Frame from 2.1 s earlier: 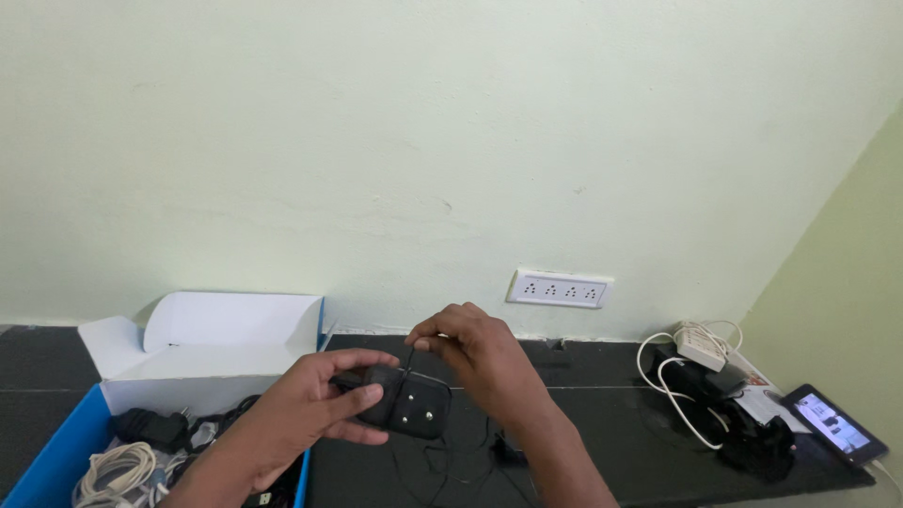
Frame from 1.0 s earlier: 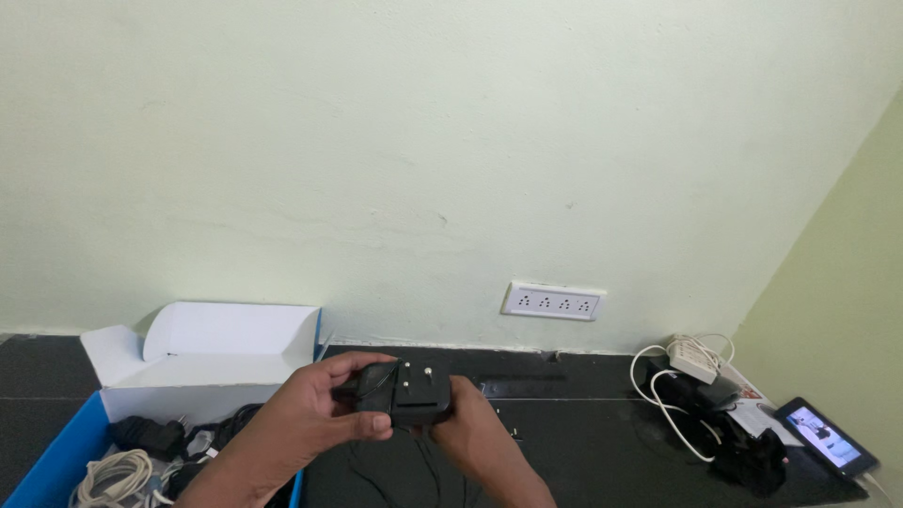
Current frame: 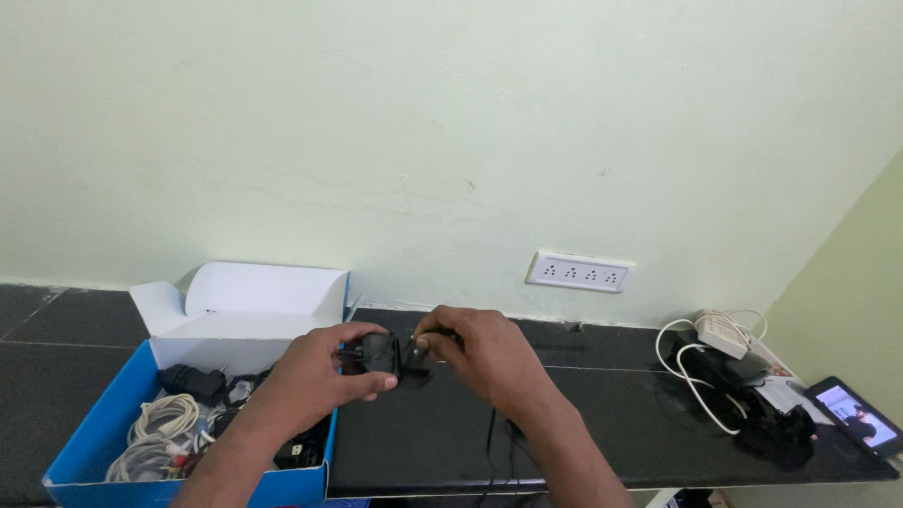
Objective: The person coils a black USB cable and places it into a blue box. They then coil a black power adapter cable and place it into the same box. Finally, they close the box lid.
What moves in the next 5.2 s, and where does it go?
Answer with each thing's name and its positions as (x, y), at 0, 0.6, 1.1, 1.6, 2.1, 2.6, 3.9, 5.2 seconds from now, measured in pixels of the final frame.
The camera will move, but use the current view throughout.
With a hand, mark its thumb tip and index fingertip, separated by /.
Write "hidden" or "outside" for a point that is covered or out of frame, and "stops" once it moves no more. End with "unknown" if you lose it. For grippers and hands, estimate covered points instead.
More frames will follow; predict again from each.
large black power adapter with cable: (392, 357) (413, 385) (385, 350) (407, 389) (412, 362) (382, 350) (377, 332) (374, 313)
left hand: (398, 381)/(389, 340) (398, 391)/(412, 367) (385, 356)/(375, 340) (403, 412)/(405, 367) (405, 375)/(400, 350) (387, 361)/(364, 335) (376, 339)/(360, 319) (368, 329)/(354, 308)
right hand: (424, 344)/(429, 347) (434, 387)/(418, 392) (413, 393)/(411, 417) (444, 311)/(443, 334) (408, 394)/(406, 403) (419, 381)/(412, 400) (393, 401)/(389, 419) (401, 373)/(398, 395)

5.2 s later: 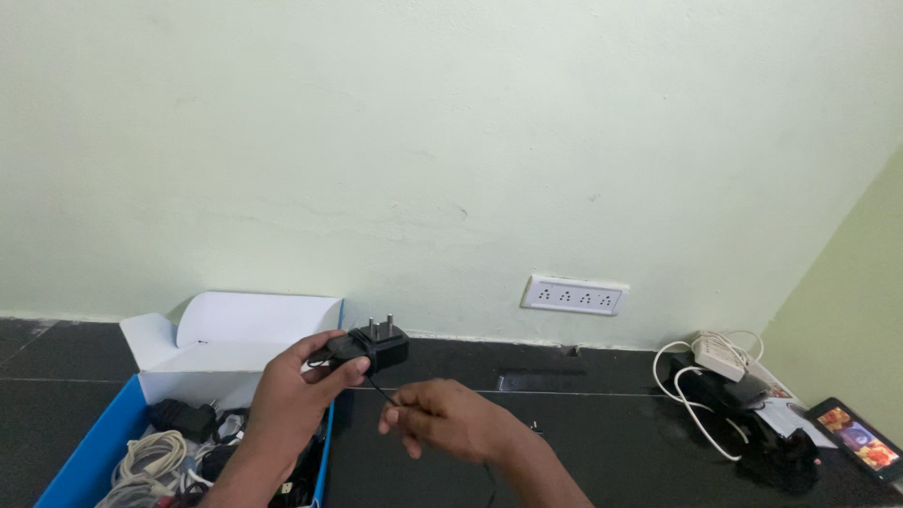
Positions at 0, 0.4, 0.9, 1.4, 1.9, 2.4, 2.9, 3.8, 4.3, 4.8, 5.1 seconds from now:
large black power adapter with cable: (368, 349) (370, 378) (407, 405) (369, 332) (379, 381) (401, 361) (389, 326) (334, 324) (321, 313) (235, 335) (202, 375)
left hand: (362, 366)/(349, 342) (370, 388)/(349, 357) (383, 416)/(395, 368) (362, 349)/(353, 322) (375, 395)/(368, 352) (372, 366)/(385, 341) (356, 338)/(371, 331) (370, 347)/(315, 313) (305, 344)/(296, 314) (208, 333)/(221, 353) (182, 374)/(185, 386)
right hand: (394, 413)/(392, 435) (405, 374)/(409, 388) (419, 343)/(412, 348) (391, 379)/(388, 405) (408, 349)/(413, 361) (431, 341)/(406, 333) (412, 344)/(402, 346) (370, 323)/(411, 292) (319, 325)/(366, 285) (259, 336)/(268, 311) (220, 375)/(232, 349)

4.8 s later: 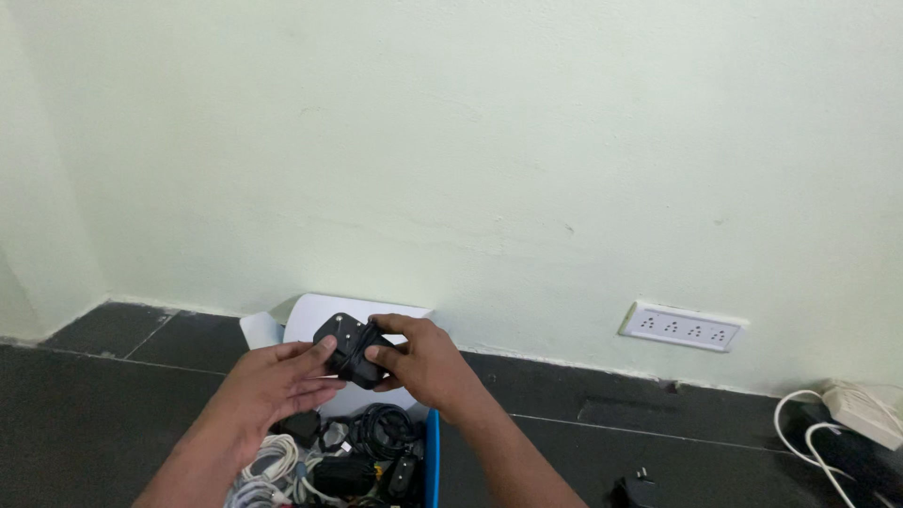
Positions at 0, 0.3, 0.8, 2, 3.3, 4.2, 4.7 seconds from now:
large black power adapter with cable: (354, 350) (316, 383) (302, 422) (318, 422) stops
small black power adapter with thin cable: (632, 492) (632, 492) (632, 492) (632, 492) (626, 499) (615, 345) (559, 321)
left hand: (323, 343)/(328, 361) (292, 378)/(291, 388) (279, 423)/(278, 430) (283, 424)/(299, 405) (531, 450)/(543, 447) (575, 353)/(560, 354) (526, 323)/(525, 339)
right hand: (371, 351)/(375, 324) (330, 384)/(337, 357) (318, 427)/(314, 396) (367, 383)/(369, 386) outside/(627, 485) (592, 369)/(569, 337) (576, 354)/(561, 345)

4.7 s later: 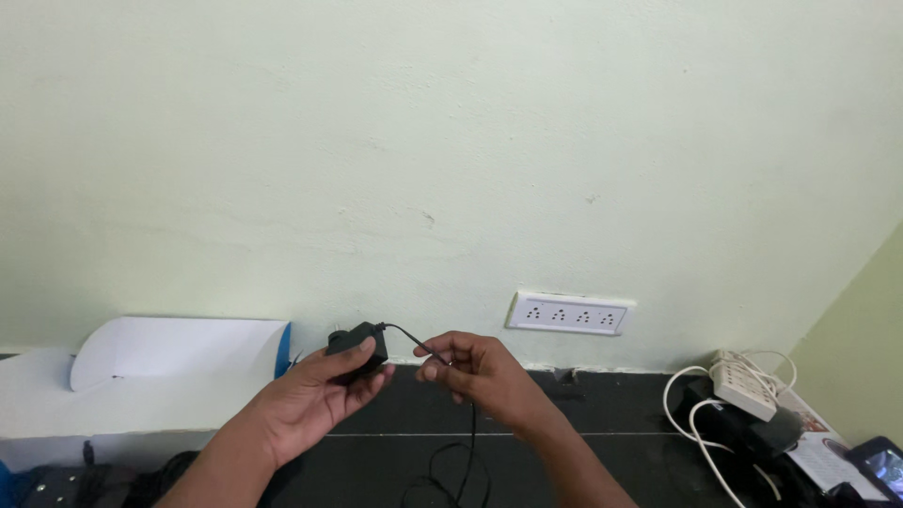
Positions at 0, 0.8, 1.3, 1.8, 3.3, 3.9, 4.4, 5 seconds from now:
small black power adapter with thin cable: (358, 350) (126, 270) (34, 293) (183, 304) (227, 383) (246, 358) (324, 330) (344, 369)
left hand: (368, 338)/(374, 355) (106, 241)/(128, 249) (26, 268)/(26, 274) (216, 293)/(211, 258) (244, 364)/(234, 387) (267, 329)/(271, 347) (360, 302)/(364, 332) (359, 360)/(355, 372)
right hand: (429, 369)/(420, 357) (483, 420)/(496, 417) (560, 442)/(551, 450) (493, 370)/(474, 374) (623, 416)/(603, 422) (525, 382)/(544, 376) (355, 355)/(359, 328) (351, 431)/(369, 433)

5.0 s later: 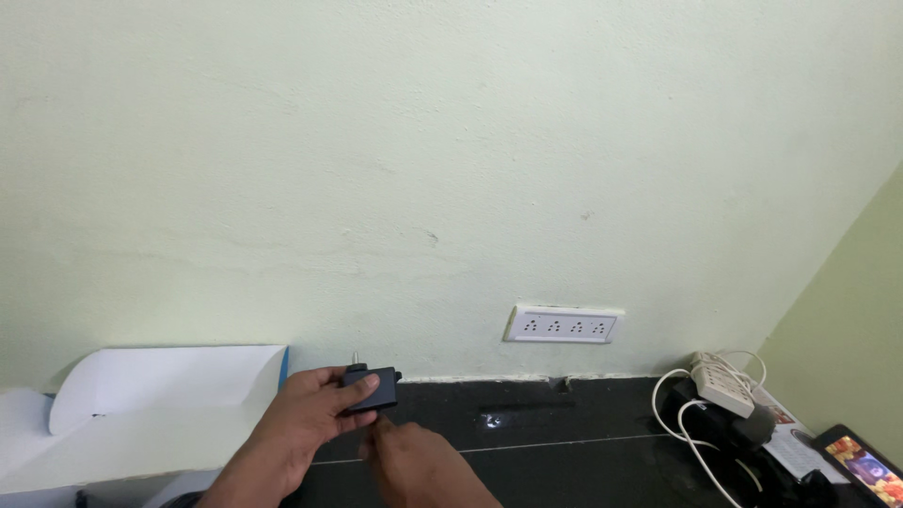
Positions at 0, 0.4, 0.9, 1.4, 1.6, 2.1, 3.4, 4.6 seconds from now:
small black power adapter with thin cable: (370, 388) (363, 395) (383, 410) (374, 391) (357, 392) (379, 416) (331, 390) (381, 394)
left hand: (373, 377)/(365, 389) (371, 383)/(367, 386) (375, 393)/(388, 395) (369, 377)/(364, 387) (358, 374)/(345, 381) (386, 405)/(381, 389) (346, 385)/(327, 370) (373, 382)/(367, 378)
right hand: (369, 449)/(384, 450) (382, 413)/(395, 420) (416, 390)/(405, 390) (390, 436)/(382, 441) (368, 455)/(365, 461) (405, 401)/(410, 406) (362, 448)/(371, 459) (389, 433)/(390, 458)

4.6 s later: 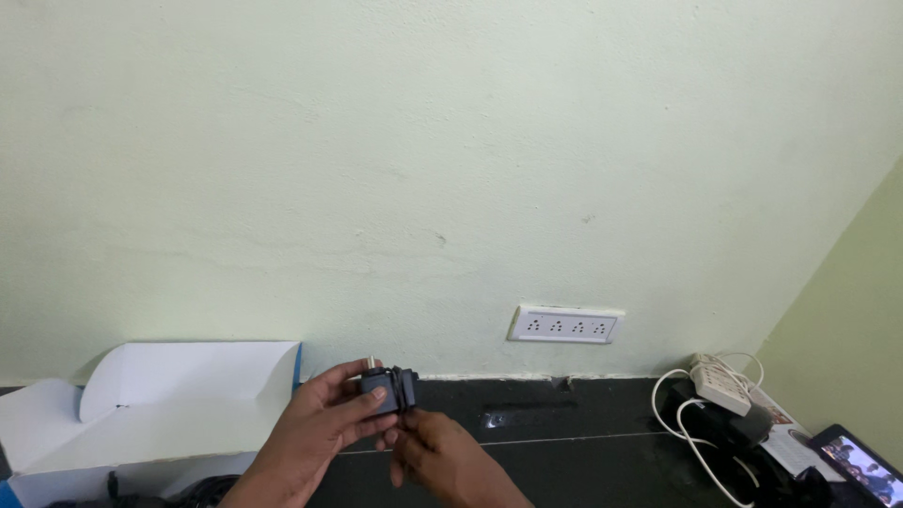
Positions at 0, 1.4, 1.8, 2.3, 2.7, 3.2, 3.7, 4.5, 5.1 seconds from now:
small black power adapter with thin cable: (388, 391) (392, 406) (368, 349) (263, 329) (266, 364) (394, 442) (354, 344) (390, 422) (360, 361)
left hand: (381, 379)/(374, 376) (368, 394)/(389, 397) (345, 353)/(369, 355) (255, 335)/(265, 332) (264, 363)/(245, 346) (392, 431)/(405, 405) (349, 343)/(342, 327) (379, 425)/(391, 390) (359, 359)/(349, 346)
right hand: (396, 429)/(396, 454) (416, 380)/(411, 373) (394, 409)/(401, 358) (412, 445)/(401, 438) (416, 433)/(413, 450) (459, 310)/(453, 342) (387, 401)/(386, 423) (415, 363)/(419, 368) (391, 431)/(387, 437)

